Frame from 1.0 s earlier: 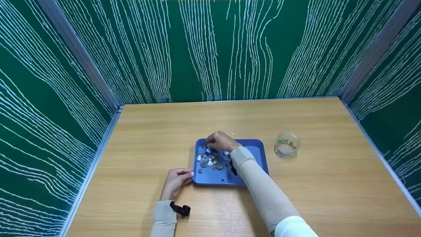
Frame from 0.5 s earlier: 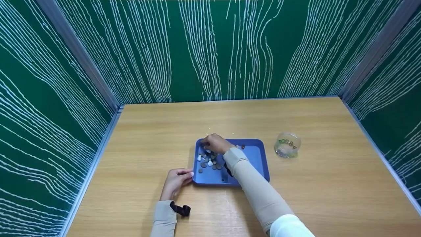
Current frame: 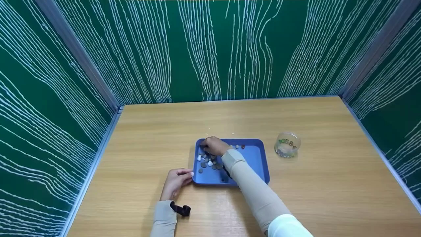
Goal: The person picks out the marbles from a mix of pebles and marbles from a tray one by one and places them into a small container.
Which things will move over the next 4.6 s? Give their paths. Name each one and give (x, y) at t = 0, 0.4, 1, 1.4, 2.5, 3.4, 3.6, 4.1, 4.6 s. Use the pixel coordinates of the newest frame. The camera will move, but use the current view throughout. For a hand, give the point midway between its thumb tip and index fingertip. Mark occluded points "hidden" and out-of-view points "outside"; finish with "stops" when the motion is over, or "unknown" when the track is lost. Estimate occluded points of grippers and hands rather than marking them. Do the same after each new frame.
small glass marble: hidden hidden hidden hidden (212, 140) (237, 134) (243, 134) (260, 132) (276, 133)
right hand: (211, 148) (211, 149) (209, 151) (210, 150) (220, 140) (245, 133) (250, 132) (268, 130) (284, 131)

